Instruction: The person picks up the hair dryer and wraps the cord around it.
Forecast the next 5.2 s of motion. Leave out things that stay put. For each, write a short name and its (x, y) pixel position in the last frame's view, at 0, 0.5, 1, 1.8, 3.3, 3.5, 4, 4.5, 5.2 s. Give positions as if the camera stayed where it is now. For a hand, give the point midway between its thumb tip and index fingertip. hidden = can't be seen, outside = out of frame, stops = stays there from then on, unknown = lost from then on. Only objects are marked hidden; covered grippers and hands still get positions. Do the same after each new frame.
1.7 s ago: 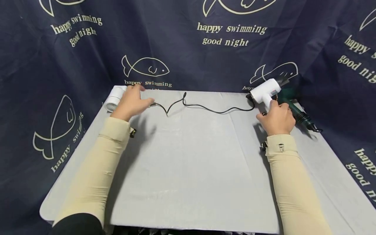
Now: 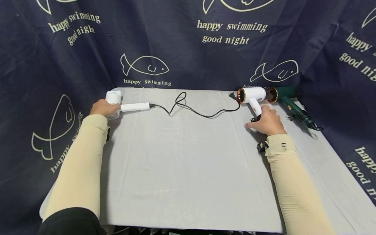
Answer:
white hair dryer with flat white nozzle and black cord: (120, 104) (112, 100) (130, 86) (164, 78) (176, 99) (173, 99) (167, 95) (165, 90) (153, 87)
left hand: (115, 107) (113, 103) (132, 88) (159, 77) (165, 96) (163, 94) (156, 87) (153, 80) (151, 78)
right hand: (259, 115) (253, 105) (221, 104) (203, 109) (226, 110) (223, 111) (215, 119) (210, 117) (215, 117)

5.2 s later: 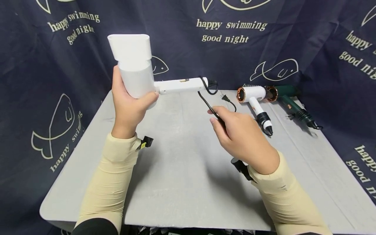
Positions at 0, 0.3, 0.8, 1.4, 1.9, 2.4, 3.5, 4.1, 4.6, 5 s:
white hair dryer with flat white nozzle and black cord: (147, 81) (159, 89) (162, 99) (153, 92) (148, 83) (148, 81) (165, 100) (163, 109) (144, 92) (139, 82)
left hand: (149, 77) (160, 85) (164, 97) (158, 90) (153, 80) (152, 77) (167, 97) (165, 108) (152, 90) (144, 78)
right hand: (215, 116) (221, 113) (224, 114) (206, 114) (206, 120) (208, 123) (216, 124) (214, 131) (209, 123) (206, 127)

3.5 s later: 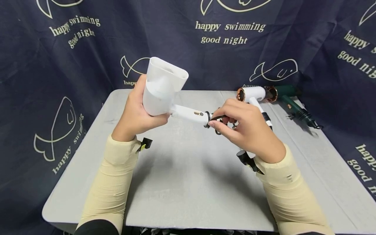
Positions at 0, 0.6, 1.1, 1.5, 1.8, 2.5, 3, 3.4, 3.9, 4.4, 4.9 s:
white hair dryer with flat white nozzle and black cord: (165, 101) (163, 111) (144, 94) (139, 84) (133, 81) (162, 93) (167, 104) (164, 108) (152, 99) (149, 90) (153, 89)
left hand: (167, 99) (165, 110) (152, 91) (144, 80) (137, 75) (162, 90) (170, 102) (165, 104) (158, 97) (155, 89) (158, 84)
right hand: (215, 124) (213, 132) (208, 124) (206, 128) (203, 132) (215, 121) (218, 117) (215, 120) (208, 119) (202, 125) (204, 123)

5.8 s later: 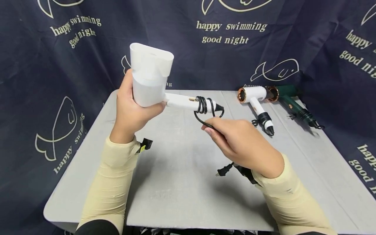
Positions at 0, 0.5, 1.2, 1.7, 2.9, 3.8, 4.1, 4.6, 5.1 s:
white hair dryer with flat white nozzle and black cord: (157, 90) (165, 100) (163, 105) (155, 96) (150, 85) (173, 105) (172, 110) (167, 106) (161, 95)
left hand: (159, 85) (168, 95) (168, 101) (162, 95) (154, 79) (176, 101) (175, 106) (173, 105) (169, 95)
right hand: (209, 131) (218, 121) (221, 118) (211, 117) (204, 136) (220, 123) (222, 120) (219, 120) (214, 129)

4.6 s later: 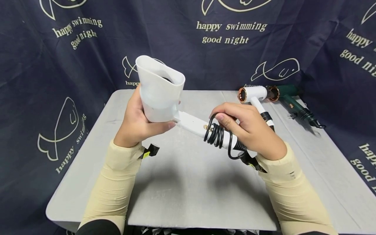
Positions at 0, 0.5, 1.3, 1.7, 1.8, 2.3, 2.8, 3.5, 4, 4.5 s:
white hair dryer with flat white nozzle and black cord: (167, 106) (161, 95) (160, 89) (161, 88) (163, 89) (175, 95) (181, 103) (217, 100) (220, 100) hidden
left hand: (173, 105) (169, 94) (166, 86) (168, 85) (170, 85) (177, 92) (182, 97) (176, 89) (176, 90) unknown
right hand: (219, 119) (214, 128) (206, 139) (208, 120) (209, 119) (218, 106) (206, 120) (228, 102) (229, 105) unknown

